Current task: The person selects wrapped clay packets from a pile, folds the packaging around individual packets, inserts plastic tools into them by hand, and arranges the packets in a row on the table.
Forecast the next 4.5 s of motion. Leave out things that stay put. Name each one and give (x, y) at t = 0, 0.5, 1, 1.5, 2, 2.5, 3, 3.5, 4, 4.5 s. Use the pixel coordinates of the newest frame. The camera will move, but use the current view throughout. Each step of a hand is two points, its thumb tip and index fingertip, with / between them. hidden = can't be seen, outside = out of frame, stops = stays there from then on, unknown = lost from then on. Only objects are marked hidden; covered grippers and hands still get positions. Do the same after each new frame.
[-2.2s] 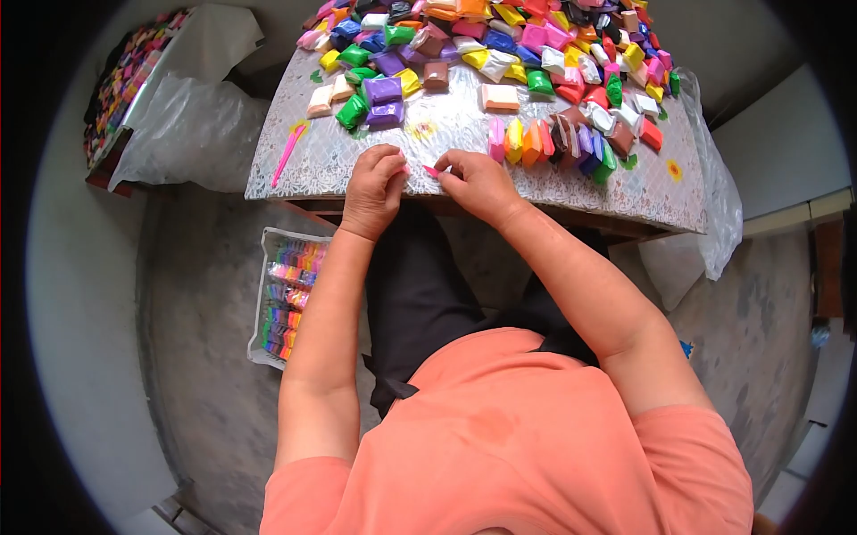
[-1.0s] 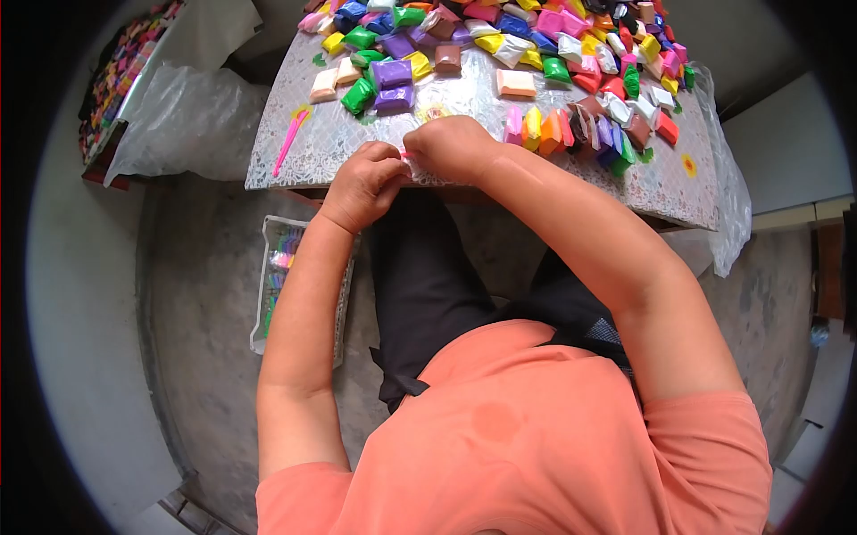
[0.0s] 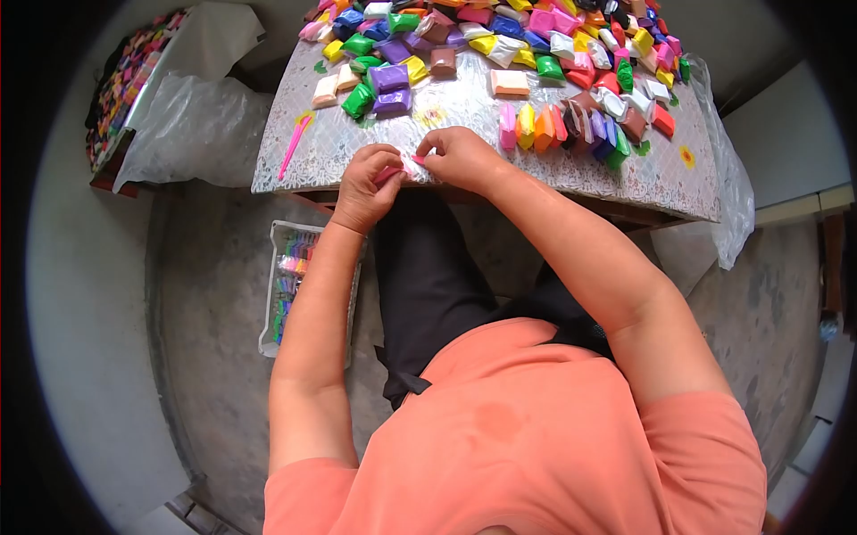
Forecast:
left hand: (402, 175)/(400, 166) (404, 175)/(402, 163) (402, 171)/(401, 163) (406, 172)/(403, 154) (406, 174)/(402, 162) (407, 175)/(401, 163) (406, 174)/(401, 163) (406, 174)/(408, 150) (406, 172)/(412, 151) (408, 176)/(414, 156)

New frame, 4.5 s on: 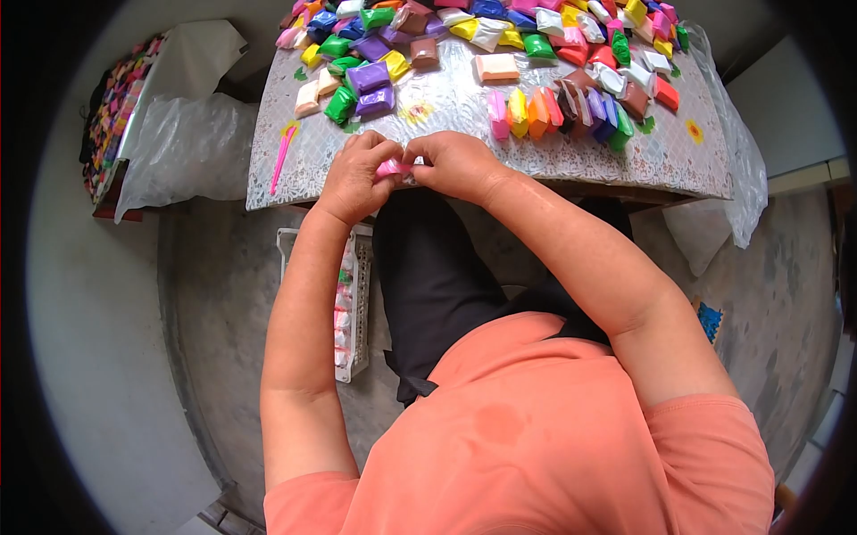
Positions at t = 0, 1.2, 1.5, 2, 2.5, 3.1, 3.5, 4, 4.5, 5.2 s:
small pink plastic tool: (407, 169) (406, 166) (393, 161) (397, 163) (392, 153) stops
left hand: (397, 179)/(401, 157) (394, 179)/(391, 168) (394, 181)/(390, 170) stops
right hand: (418, 172)/(412, 166) (415, 171)/(410, 164) (401, 166)/(402, 159) (402, 168)/(405, 161) (405, 156)/(402, 151) (407, 164)/(398, 158) (404, 170)/(399, 158) (395, 168)/(395, 153) (396, 159)/(404, 154) (398, 157)/(404, 150)

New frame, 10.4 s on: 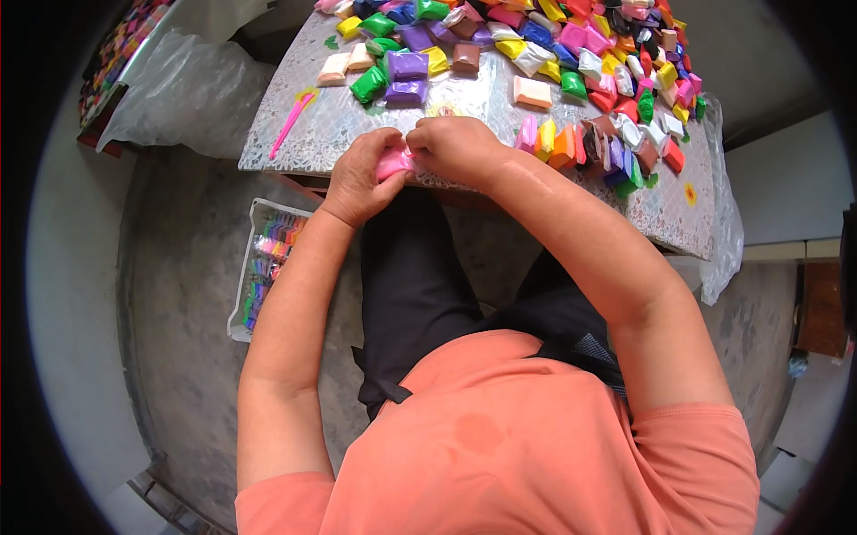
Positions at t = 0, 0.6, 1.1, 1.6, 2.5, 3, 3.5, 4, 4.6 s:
small pink plastic tool: hidden hidden (426, 150) (413, 148) (431, 167) (423, 167) (416, 175) (418, 163) (420, 161)
left hand: (406, 174)/(398, 135) (407, 174)/(397, 136) (408, 175)/(402, 137) (399, 176)/(396, 152) (389, 175)/(405, 165) (393, 183)/(406, 171) (401, 185)/(411, 166) (394, 186)/(413, 172) (393, 187)/(411, 173)
right hand: (416, 158)/(418, 153) (415, 156)/(417, 149) (434, 159)/(434, 154) (428, 147)/(426, 144) (443, 174)/(440, 168) (434, 170)/(432, 165) (423, 174)/(425, 168) (425, 166)/(428, 161) (427, 167)/(430, 161)

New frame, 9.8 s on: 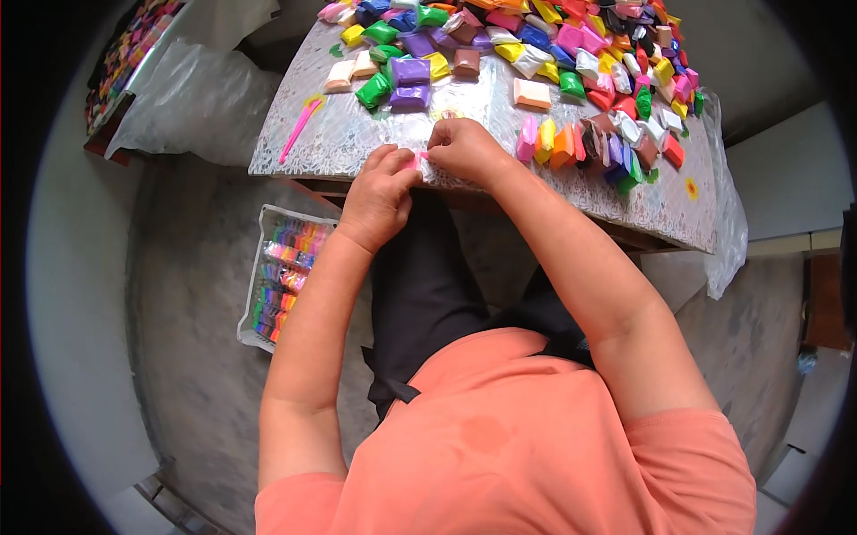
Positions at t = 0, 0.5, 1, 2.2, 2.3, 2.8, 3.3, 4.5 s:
right hand: (432, 154)/(432, 153) (429, 157)/(428, 153) (427, 176)/(434, 164) (430, 159)/(437, 156) stops

